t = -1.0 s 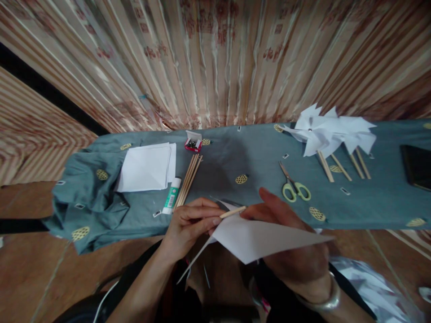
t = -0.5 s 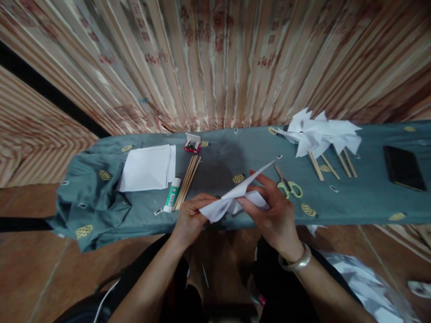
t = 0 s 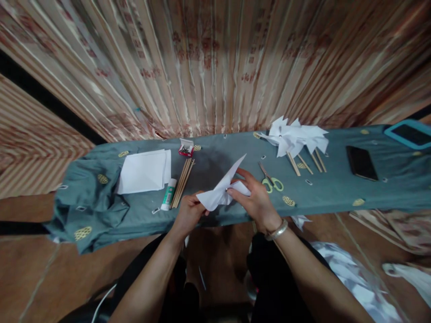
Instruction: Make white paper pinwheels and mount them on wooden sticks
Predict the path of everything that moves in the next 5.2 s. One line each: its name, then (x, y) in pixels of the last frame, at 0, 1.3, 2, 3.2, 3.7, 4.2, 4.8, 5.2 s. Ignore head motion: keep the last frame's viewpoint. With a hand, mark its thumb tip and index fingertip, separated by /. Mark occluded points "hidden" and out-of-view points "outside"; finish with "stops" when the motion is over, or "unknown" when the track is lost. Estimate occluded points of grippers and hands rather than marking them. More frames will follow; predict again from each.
white paper pinwheel: (224, 191) (228, 190) (230, 188) (231, 173) (222, 159) (218, 154) stops
wooden stick: hidden (213, 204) (214, 206) (213, 202) (209, 195) (209, 188) (212, 197) (213, 194)
left hand: (211, 203)/(211, 210) (219, 208)/(221, 206) (222, 209)/(222, 205) (219, 205)/(216, 197) (217, 196)/(212, 188) (215, 190)/(209, 183) (218, 194)/(213, 188) (218, 194)/(212, 189)
right hand: (228, 191)/(231, 170) (232, 189)/(231, 173) (234, 187)/(233, 172) (239, 169)/(241, 155) (265, 152)/(262, 146) (236, 166)/(235, 162) (228, 170)/(229, 160) (228, 171)/(231, 163)

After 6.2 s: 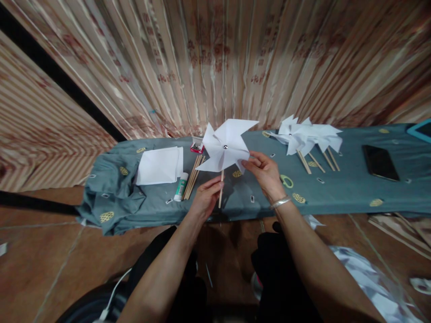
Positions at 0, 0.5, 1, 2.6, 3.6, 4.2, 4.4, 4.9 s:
white paper pinwheel: (225, 147) (224, 147) (221, 149) (218, 167) (232, 174) (232, 177) stops
wooden stick: (222, 182) (221, 181) (222, 181) hidden (231, 201) (210, 177) (210, 173) (212, 184)
left hand: (227, 184)/(222, 178) (227, 184)/(222, 178) (227, 186)/(222, 178) (221, 183)/(217, 177) (217, 209)/(226, 202) (216, 191)/(215, 186) (219, 187)/(216, 178) (223, 184)/(215, 176)
right hand: (241, 162)/(245, 153) (240, 164)/(245, 155) (235, 168)/(240, 159) (226, 178)/(226, 168) (242, 164)/(238, 167) (237, 170)/(242, 166) (233, 173)/(240, 169) (234, 177)/(239, 171)

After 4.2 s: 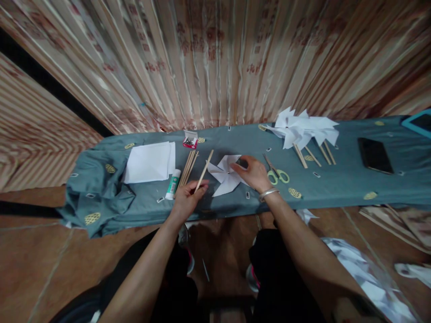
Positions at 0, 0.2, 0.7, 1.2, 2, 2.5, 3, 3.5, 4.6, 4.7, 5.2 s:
white paper pinwheel: (227, 173) (225, 173) (225, 174) (224, 175) (225, 170) (227, 169) (226, 168) (235, 188) (248, 198) (249, 198) (251, 194)
wooden stick: (203, 174) (203, 170) (206, 181) (207, 179) (205, 172) (207, 172) (207, 172) (204, 160) (227, 181) (229, 180) (237, 178)
left hand: (209, 189)/(209, 183) (212, 184)/(209, 174) (216, 182)/(209, 173) (219, 178)/(211, 173) (219, 173)/(211, 175) (221, 175)/(212, 176) (219, 169)/(215, 174) (205, 168)/(207, 168) (215, 192)/(217, 202) (215, 192)/(216, 205) (216, 193)/(215, 208)
right hand: (231, 166)/(236, 162) (227, 169)/(234, 165) (229, 174)/(234, 167) (227, 174)/(230, 170) (228, 171)/(227, 167) (230, 172)/(229, 169) (230, 170)/(229, 169) (252, 189)/(238, 181) (264, 199)/(253, 186) (265, 197)/(254, 185) (266, 193)/(256, 183)

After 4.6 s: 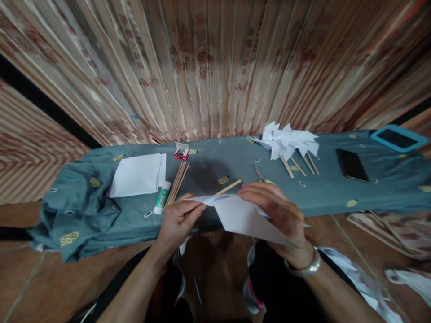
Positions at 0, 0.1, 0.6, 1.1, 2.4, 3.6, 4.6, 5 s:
white paper pinwheel: (236, 212) (237, 211) (239, 207) (239, 206) (239, 205) (237, 191) (210, 197) (210, 197)
wooden stick: (217, 194) (219, 193) (226, 190) (231, 190) (233, 191) (214, 206) (205, 224) (205, 238)
left hand: (204, 205)/(207, 216) (205, 206)/(206, 219) (206, 206)/(205, 222) (206, 208)/(204, 227) (206, 209)/(211, 219) (209, 211)/(218, 203) (210, 228)/(211, 224) (213, 228)/(212, 221)
right hand: (251, 213)/(240, 200) (251, 211)/(241, 199) (253, 206)/(242, 196) (252, 204)/(244, 195) (250, 201)/(244, 194) (244, 193)/(246, 194) (215, 198)/(215, 194) (214, 194)/(213, 183)

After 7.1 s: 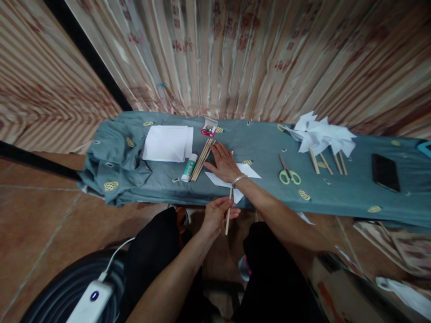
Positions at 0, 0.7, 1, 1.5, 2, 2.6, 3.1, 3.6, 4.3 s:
left hand: (234, 200)/(234, 200) (235, 200)/(234, 199) (235, 199)/(234, 200) (234, 200)/(235, 200) (234, 200)/(235, 199) (235, 199)/(234, 200) (236, 198)/(234, 200) (235, 198)/(233, 199) (232, 213)/(228, 210)
right hand: (204, 163)/(210, 146) (202, 162)/(212, 146) (202, 162)/(211, 146) (202, 162)/(212, 146) (202, 161)/(213, 146) (205, 161)/(212, 143) (210, 154)/(212, 146) (221, 146)/(218, 143) (266, 172)/(258, 167)

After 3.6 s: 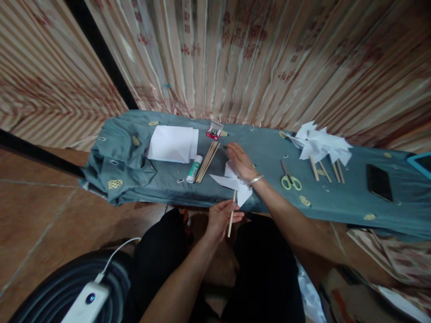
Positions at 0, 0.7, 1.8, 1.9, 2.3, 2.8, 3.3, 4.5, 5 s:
white paper pinwheel: (234, 183) (240, 177) (264, 144) (267, 143) (265, 142) (267, 147) (264, 143) (259, 145) (265, 149)
wooden stick: (232, 213) (232, 210) (252, 181) (251, 181) (251, 183) (253, 183) (251, 180) (248, 182) (251, 185)
left hand: (239, 201)/(237, 202) (237, 215)/(232, 212) (257, 192)/(247, 186) unknown
right hand: (227, 149)/(223, 146) (271, 176)/(262, 172) (282, 170)/(273, 165) (279, 171)/(272, 166) (267, 172)/(262, 175) (298, 161)/(301, 146) (292, 163)/(284, 155) (273, 171)/(263, 181) (286, 159)/(287, 148)

